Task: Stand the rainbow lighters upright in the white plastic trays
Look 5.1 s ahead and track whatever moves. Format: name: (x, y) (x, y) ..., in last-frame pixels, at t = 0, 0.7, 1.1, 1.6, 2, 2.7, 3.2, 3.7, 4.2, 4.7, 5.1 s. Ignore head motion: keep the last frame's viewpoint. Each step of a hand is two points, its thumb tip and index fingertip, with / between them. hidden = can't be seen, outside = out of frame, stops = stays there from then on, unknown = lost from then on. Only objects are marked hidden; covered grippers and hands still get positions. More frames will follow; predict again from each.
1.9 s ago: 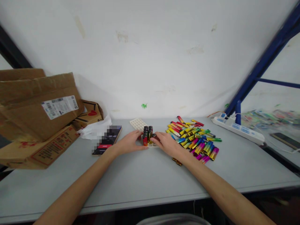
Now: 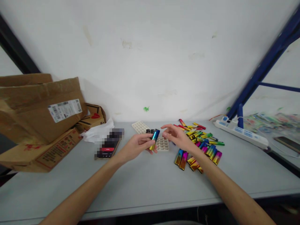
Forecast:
blue and gold lighter: (154, 140) (147, 140) (146, 141) (144, 136) (151, 139) (153, 142) stops
silver and gold lighter: hidden hidden hidden hidden hidden hidden hidden hidden (171, 128) (156, 138) (146, 137)
left hand: (158, 144)/(158, 141) (150, 134)/(151, 142) (148, 135)/(147, 145) (147, 129)/(148, 134) (153, 138)/(152, 135) (154, 143)/(155, 139) (152, 143)/(154, 140) (153, 143)/(157, 138) (150, 136)/(150, 138) (157, 143)/(156, 142) (151, 133)/(152, 132)
right hand: (162, 136)/(159, 131) (155, 157)/(163, 142) (157, 154)/(162, 141) (159, 153)/(161, 137) (160, 153)/(161, 136) (162, 153)/(159, 135) (166, 144)/(164, 135) (178, 138)/(179, 136) (174, 130)/(173, 128) (165, 143)/(162, 129) (163, 154)/(161, 134)

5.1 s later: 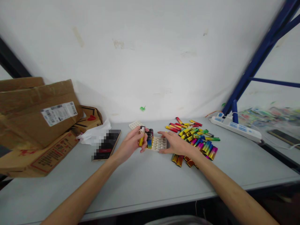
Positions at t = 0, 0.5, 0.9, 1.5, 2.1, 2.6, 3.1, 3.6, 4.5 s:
white plastic tray: (157, 144) (155, 144) (154, 145) (150, 149) stops
silver and gold lighter: (142, 137) (137, 136) (135, 135) (147, 136) (148, 139) stops
blue and gold lighter: (171, 137) (171, 137) (171, 137) (171, 137) (171, 137) (168, 135) (163, 134) (143, 139) (139, 135)
left hand: (146, 133)/(147, 131) (140, 131)/(136, 142) (137, 126)/(140, 133) (149, 135)/(150, 133) (149, 136)/(150, 137) (142, 129)/(145, 128) (158, 144)/(160, 131) (149, 132)/(152, 138) (141, 126)/(146, 133)
right hand: (160, 153)/(158, 134) (159, 153)/(157, 134) (158, 154)/(156, 134) (154, 158)/(151, 136) (154, 159)/(151, 135) (170, 137)/(172, 136) (167, 133)/(166, 131) (161, 136)/(160, 131) (152, 162)/(151, 141)

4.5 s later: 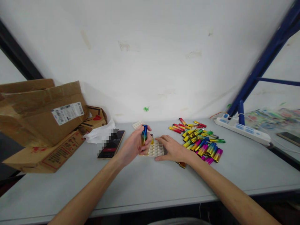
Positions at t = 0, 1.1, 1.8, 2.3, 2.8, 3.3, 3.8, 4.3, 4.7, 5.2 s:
white plastic tray: (153, 149) (155, 149) (155, 148) (158, 144) (158, 144) (158, 144) (158, 144) (158, 144) (155, 145) (155, 146)
blue and gold lighter: (144, 135) (154, 139) (159, 136) (159, 136) (159, 136) (159, 136) (159, 136) (159, 136) (159, 136) hidden
red and gold lighter: (175, 129) (175, 129) (175, 129) (174, 126) (157, 142) (153, 141) (148, 141) (151, 137) (149, 135) (155, 139)
left hand: (146, 127)/(150, 133) (154, 141)/(154, 139) (149, 153)/(151, 130) (151, 140)/(150, 124) (161, 146)/(160, 141) (158, 136)/(153, 145) (155, 140)/(148, 148) (157, 135)/(151, 141) (145, 127)/(148, 132) (155, 141)/(155, 140)
right hand: (156, 162)/(154, 141) (156, 160)/(153, 139) (181, 130)/(180, 126) (176, 128)/(175, 128) (162, 142)/(163, 138) (167, 131)/(167, 137) (163, 135)/(166, 142) (157, 151)/(158, 136) (157, 154)/(156, 135) (156, 155)/(155, 136)

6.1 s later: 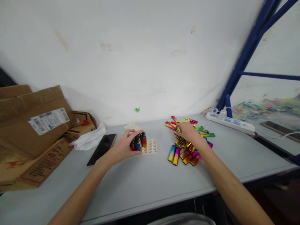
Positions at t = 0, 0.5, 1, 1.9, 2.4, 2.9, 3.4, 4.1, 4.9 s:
silver and gold lighter: hidden hidden (161, 125) (138, 141) (136, 141) (135, 139) (132, 137) (142, 143) (140, 145)
left hand: (142, 152)/(144, 131) (142, 144)/(142, 128) (143, 138)/(143, 132) (143, 134)/(142, 143) (143, 141)/(136, 149) (140, 133)/(137, 142) (135, 129)/(138, 133) (144, 144)/(144, 143) (143, 152)/(144, 131)
right hand: (176, 133)/(177, 128) (175, 130)/(173, 132) (169, 119)/(168, 118) (154, 135)/(155, 139) (154, 137)/(156, 141) (150, 151)/(151, 136) (151, 151)/(150, 135) (150, 155)/(147, 137) (169, 130)/(168, 125)

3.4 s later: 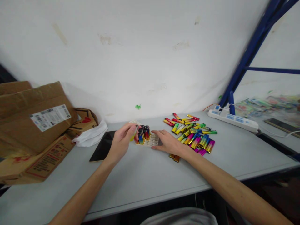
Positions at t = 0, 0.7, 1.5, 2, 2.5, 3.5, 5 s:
silver and gold lighter: (134, 133) (145, 140) (140, 142) stops
left hand: (137, 125)/(139, 130) (146, 141)/(146, 140) (145, 149)/(146, 128) (143, 148)/(145, 130) (143, 149)/(145, 130) (146, 143)/(143, 125) (140, 128)/(142, 131)
right hand: (153, 148)/(151, 132) (152, 152)/(149, 134) (170, 127)/(169, 122) (175, 123)/(175, 121) (182, 124)/(182, 122) (185, 124)/(183, 122) (153, 138)/(153, 141)

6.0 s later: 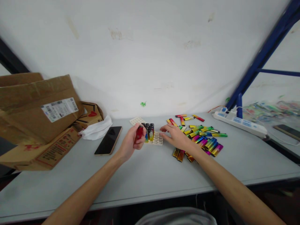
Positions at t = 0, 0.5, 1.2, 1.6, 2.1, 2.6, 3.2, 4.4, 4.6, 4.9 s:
red and gold lighter: (139, 133) (149, 133) (150, 135) (151, 136) (151, 135) (151, 135) (151, 135) hidden hidden hidden
green and gold lighter: hidden hidden hidden hidden hidden hidden (171, 124) (147, 139) (147, 135) (144, 136)
left hand: (142, 124)/(143, 134) (150, 133)/(150, 129) (151, 137)/(153, 135) (151, 137)/(156, 131) (151, 139)/(151, 125) (151, 139)/(152, 126) (150, 136)/(151, 123) (153, 130)/(152, 140) (153, 132)/(146, 142) (151, 135)/(144, 143)
right hand: (160, 134)/(160, 132) (156, 146)/(156, 128) (156, 146)/(156, 128) (155, 145)/(155, 129) (180, 114)/(178, 114) (184, 123)/(182, 121) (175, 124)/(175, 126) (157, 144)/(156, 128) (156, 145)/(156, 127) (155, 146)/(155, 128)

